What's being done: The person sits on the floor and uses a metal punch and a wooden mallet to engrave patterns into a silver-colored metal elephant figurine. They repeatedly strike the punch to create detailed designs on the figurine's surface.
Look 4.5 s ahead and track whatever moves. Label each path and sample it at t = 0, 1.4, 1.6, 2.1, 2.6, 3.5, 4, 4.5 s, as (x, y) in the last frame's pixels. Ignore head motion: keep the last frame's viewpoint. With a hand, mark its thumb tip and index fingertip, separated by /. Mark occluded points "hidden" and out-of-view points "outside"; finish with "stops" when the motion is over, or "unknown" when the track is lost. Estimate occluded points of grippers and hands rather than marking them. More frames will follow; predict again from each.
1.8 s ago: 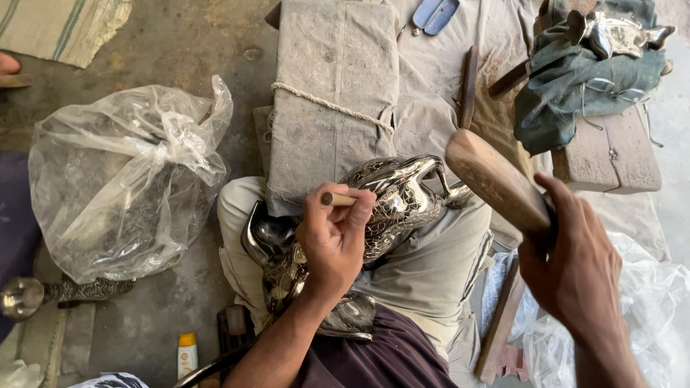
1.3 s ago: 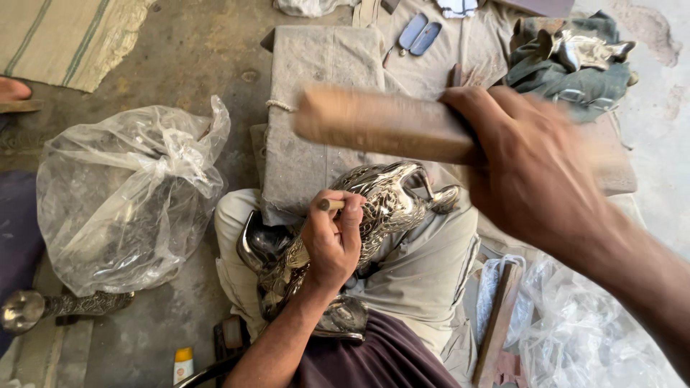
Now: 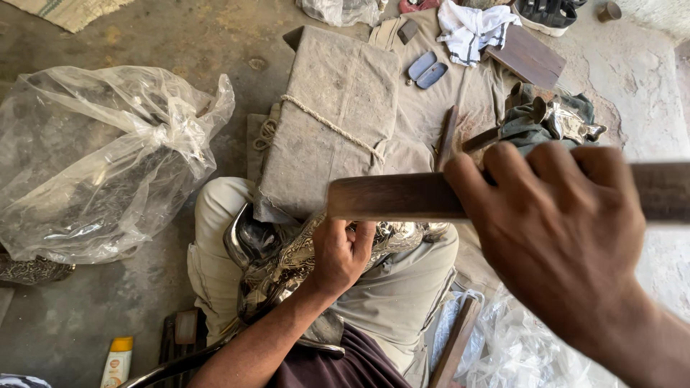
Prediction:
long wooden mallet stick: (528, 194) (517, 172) (521, 176) (474, 173) (478, 182) (538, 229) (523, 257) (536, 227)
small metal punch: (350, 223) hidden hidden (358, 214) hidden hidden (423, 192) (423, 189)
left hand: (369, 215)/(362, 206) (373, 220)/(368, 213) (374, 216)/(370, 209) (375, 217)/(370, 213) (377, 215)/(372, 213) (363, 207)/(356, 196) (428, 209)/(428, 188) (425, 209)/(424, 191)
right hand: (472, 187)/(471, 158) (470, 168)/(472, 159) (469, 168)/(468, 159) (479, 172)/(464, 146) (481, 188)/(470, 162) (515, 233)/(499, 205) (521, 260)/(502, 214) (541, 239)/(542, 198)

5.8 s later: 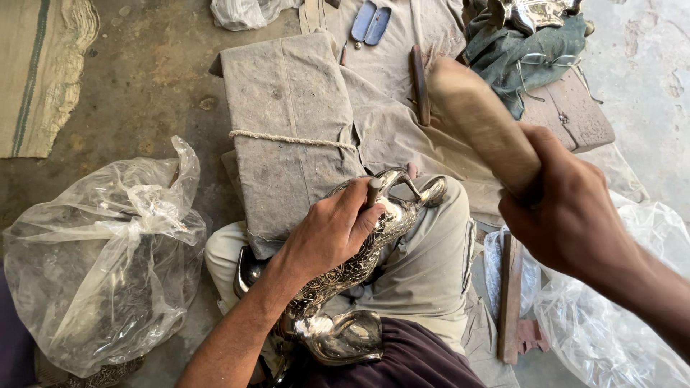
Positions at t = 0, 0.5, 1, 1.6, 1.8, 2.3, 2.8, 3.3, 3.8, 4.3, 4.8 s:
long wooden mallet stick: (515, 156) (520, 181) (501, 129) (496, 136) (521, 156) (513, 149) (508, 182) (516, 147) (509, 181) (431, 164) (489, 165)
small metal punch: (372, 194) (366, 192) (367, 188) (371, 189) (374, 188) (376, 191) (363, 194) (360, 199) (332, 221) (328, 232) hidden
left hand: (383, 209)/(375, 191) (378, 207)/(370, 186) (379, 208)/(372, 189) (384, 209)/(374, 194) (385, 209)/(373, 191) (386, 211)/(379, 187) (375, 206)/(370, 190) (375, 207)/(367, 190) (349, 220)/(336, 206) (347, 229)/(337, 225) (346, 227)/(328, 217)
right hand: (506, 190)/(509, 137) (506, 181)/(483, 164) (500, 153)/(490, 109) (516, 159)/(488, 128) (525, 165)/(506, 158) (519, 174)/(509, 141) (510, 177)/(492, 157) (493, 145)/(478, 135) (503, 178)/(487, 162) (445, 161)/(418, 145) (437, 172)/(413, 151)

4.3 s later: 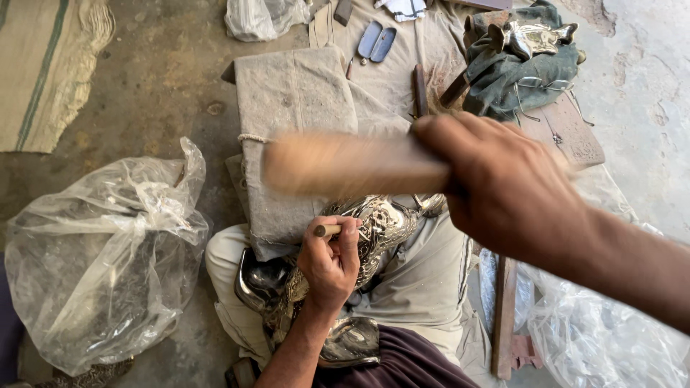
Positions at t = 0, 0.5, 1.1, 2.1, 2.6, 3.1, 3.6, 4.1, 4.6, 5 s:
long wooden mallet stick: (431, 164) (486, 164) (428, 180) (537, 215) (474, 284) (477, 281) (499, 286) (510, 291) (532, 291) (522, 289)
small metal punch: (332, 230) hidden hidden (292, 241) (414, 209) (422, 229) (422, 227) (426, 228) (426, 232) (427, 234)
left hand: (351, 228)/(341, 223) (350, 227)/(332, 216) (348, 225)/(341, 218) (311, 233)/(297, 224) (409, 234)/(425, 199) (409, 245)/(433, 222) (407, 246)/(423, 222) (410, 244)/(424, 223) (412, 247)/(427, 226) (411, 248)/(429, 226)
right hand: (445, 161)/(420, 145) (437, 170)/(415, 150) (409, 170)/(403, 146) (534, 223)/(551, 195) (464, 308)/(483, 279) (472, 290)/(482, 257) (492, 302)/(521, 265) (495, 305)/(521, 276) (494, 315)/(524, 277) (485, 309)/(515, 273)

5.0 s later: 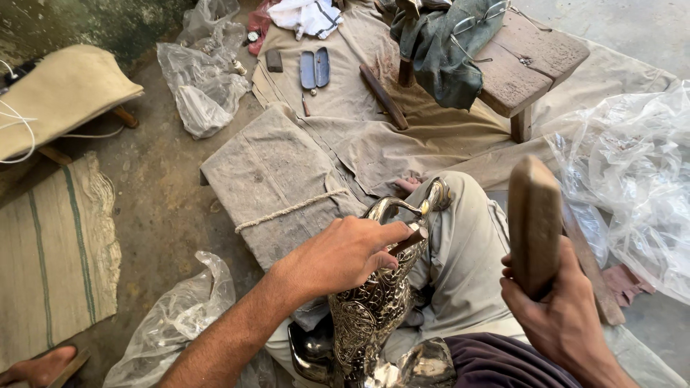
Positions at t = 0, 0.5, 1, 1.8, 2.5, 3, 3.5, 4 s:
long wooden mallet stick: (536, 246) (522, 268) (546, 258) (512, 234) (512, 206) (508, 223) (510, 226) (490, 229)
small metal punch: (408, 241) (409, 245) (414, 249) (392, 229) (396, 214) (395, 214) (393, 215) (373, 210)
left hand: (399, 262)/(407, 232) (396, 265)/(414, 234) (393, 260)/(414, 244) (394, 245)/(395, 215) (395, 236)/(386, 213) (394, 236)/(389, 207) (395, 236)/(389, 210) (380, 229)/(377, 192)
right hand: (508, 282)/(522, 232) (513, 288)/(522, 240) (500, 289)/(516, 255) (518, 250)/(512, 206) (511, 226)/(504, 185) (509, 236)/(497, 199) (513, 246)/(503, 202) (496, 244)/(483, 210)

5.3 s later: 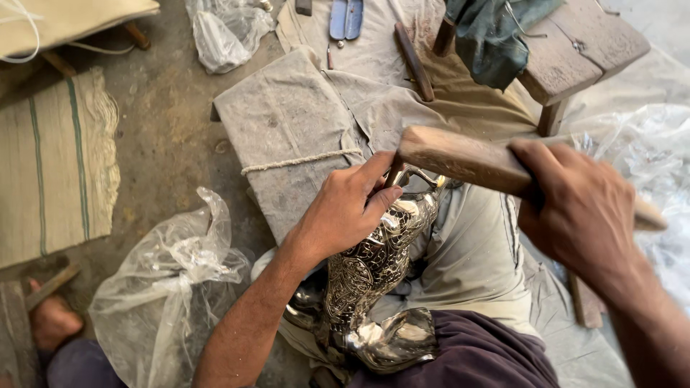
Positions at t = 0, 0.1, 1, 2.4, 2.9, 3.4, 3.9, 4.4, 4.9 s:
long wooden mallet stick: (523, 176) (522, 202) (500, 237) (560, 232) (526, 253) (563, 266) (521, 252) (533, 202) (543, 174)
small metal punch: (392, 178) (385, 173) (409, 235) (413, 238) (415, 236) (420, 240) (397, 220) (399, 228) (381, 227)
left hand: (400, 189)/(396, 160) (395, 193)/(388, 166) (404, 247)/(412, 224) (405, 252)/(411, 227) (405, 252)/(413, 229) (404, 249)/(419, 233) (400, 242)/(400, 209) (397, 244)/(401, 215) (388, 240)/(382, 215)
right hand: (536, 175)/(523, 153) (527, 214)/(527, 183) (484, 243)/(499, 230) (507, 250)/(527, 236) (508, 260)/(522, 250) (535, 269)/(551, 248) (504, 277)/(527, 261) (517, 238)/(532, 195) (529, 209)/(539, 160)

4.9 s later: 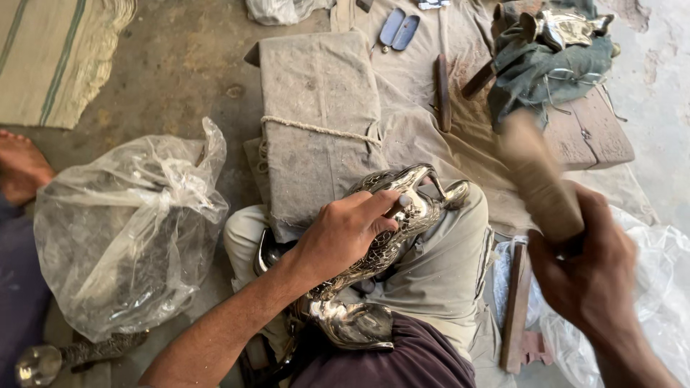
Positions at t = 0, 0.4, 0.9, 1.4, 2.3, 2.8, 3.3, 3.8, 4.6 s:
long wooden mallet stick: (552, 205) (547, 198) (469, 192) (445, 201) (540, 198) (531, 187) (441, 155) (534, 171) (536, 152)
small metal punch: (396, 207) (405, 203) hidden hidden (412, 207) (349, 213) (347, 223) (398, 188) (408, 191)
left hand: (397, 222)/(402, 196) (392, 216)/(404, 192) (377, 223)/(367, 217) (364, 233)/(359, 236) (388, 205)/(414, 193) (370, 214)/(361, 216) (373, 222)/(362, 219) (399, 203)/(397, 188) (397, 201)/(409, 183)
right hand: (530, 232)/(554, 192) (538, 206)/(540, 166) (468, 184)/(447, 161) (420, 186)/(390, 171) (548, 209)/(542, 174) (518, 183)/(504, 165) (461, 151)/(431, 122) (545, 184)/(537, 144) (520, 180)/(534, 144)

